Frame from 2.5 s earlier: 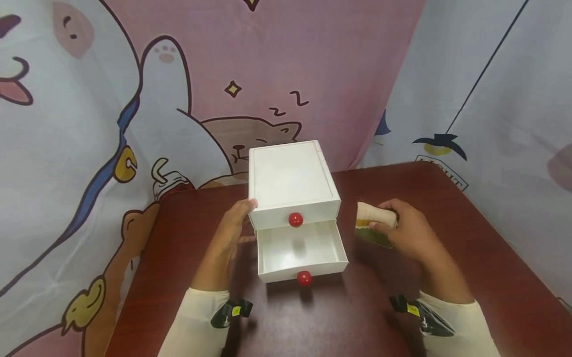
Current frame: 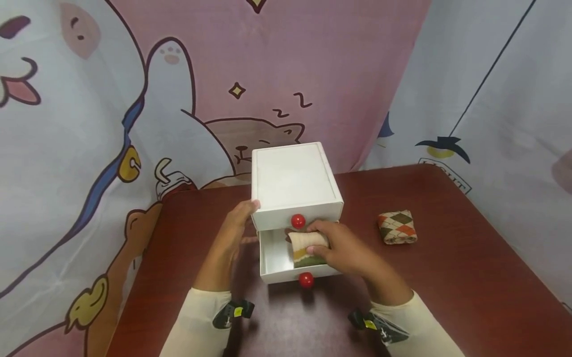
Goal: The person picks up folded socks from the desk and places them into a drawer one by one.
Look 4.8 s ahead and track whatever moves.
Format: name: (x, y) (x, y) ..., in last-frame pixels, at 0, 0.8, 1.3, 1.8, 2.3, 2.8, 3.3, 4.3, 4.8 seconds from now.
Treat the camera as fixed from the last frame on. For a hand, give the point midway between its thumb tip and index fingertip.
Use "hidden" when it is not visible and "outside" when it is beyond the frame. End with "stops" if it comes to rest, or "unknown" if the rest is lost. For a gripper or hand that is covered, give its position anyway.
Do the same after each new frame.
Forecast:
white drawer with red knob: (304, 270) (304, 270) (304, 270) (304, 270) (304, 270) (305, 272) (304, 271) (302, 261) (300, 248)
right hand: (312, 244) (305, 245) (309, 246) (312, 243) (320, 263) (311, 282) (312, 286) (308, 274) (306, 258)

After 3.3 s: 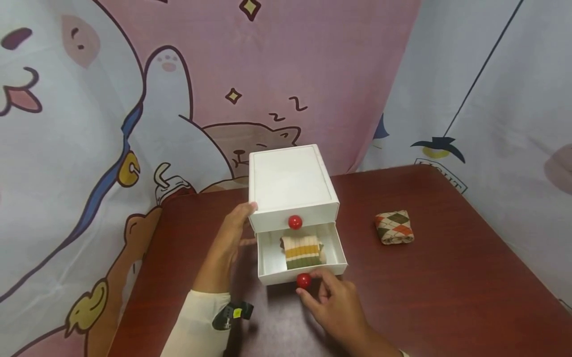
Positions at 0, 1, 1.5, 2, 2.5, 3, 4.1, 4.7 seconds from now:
white drawer with red knob: (301, 272) (299, 261) (297, 248) (295, 240) stops
right hand: (309, 286) (305, 274) (303, 259) (303, 250) (302, 245) (302, 243) (302, 258) (302, 258)

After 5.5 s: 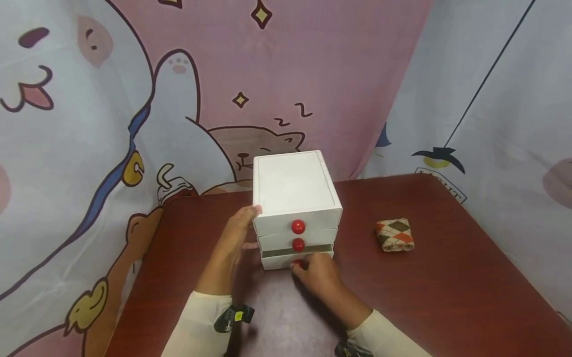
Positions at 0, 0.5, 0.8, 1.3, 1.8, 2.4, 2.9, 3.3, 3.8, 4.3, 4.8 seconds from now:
white drawer with red knob: (297, 261) (298, 269) (298, 272) (299, 281) (300, 284) stops
right hand: (303, 271) (304, 282) (308, 288) (310, 296) (310, 302) (310, 306) (312, 305) (325, 280) (341, 264) (364, 243) (397, 229)

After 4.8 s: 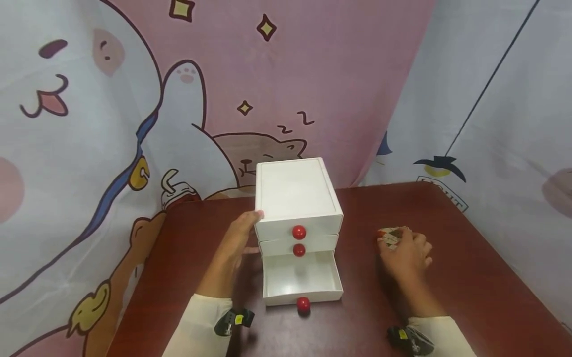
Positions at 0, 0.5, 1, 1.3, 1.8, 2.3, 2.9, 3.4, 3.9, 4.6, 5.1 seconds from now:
folded argyle socks: (391, 238) (392, 240) (384, 243) (382, 244) (380, 242) (375, 243) (369, 250) (357, 264) (333, 265) (308, 268) (302, 272)
right hand: (398, 236) (411, 239) (396, 240) (393, 242) (386, 244) (387, 240) (382, 238) (368, 252) (342, 256) (322, 259) (314, 266)

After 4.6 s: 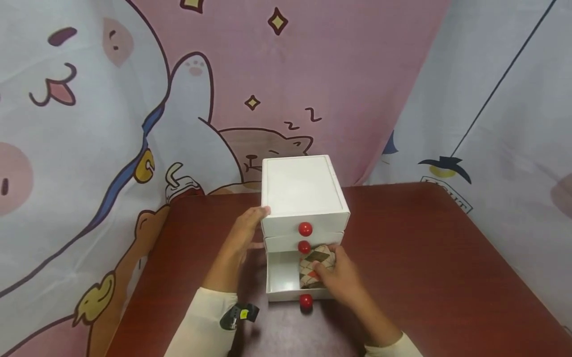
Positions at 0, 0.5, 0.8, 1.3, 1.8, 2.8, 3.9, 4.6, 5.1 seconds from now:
folded argyle socks: (316, 266) (310, 270) (305, 272) (303, 273) (308, 268) (308, 268) (308, 268) hidden hidden
white drawer with red knob: (305, 292) (305, 292) (305, 292) (305, 292) (305, 292) (306, 291) (306, 268) (303, 260) (303, 257)
right hand: (327, 256) (318, 264) (316, 269) (315, 272) (315, 281) (315, 305) (312, 281) (310, 270) (309, 265)

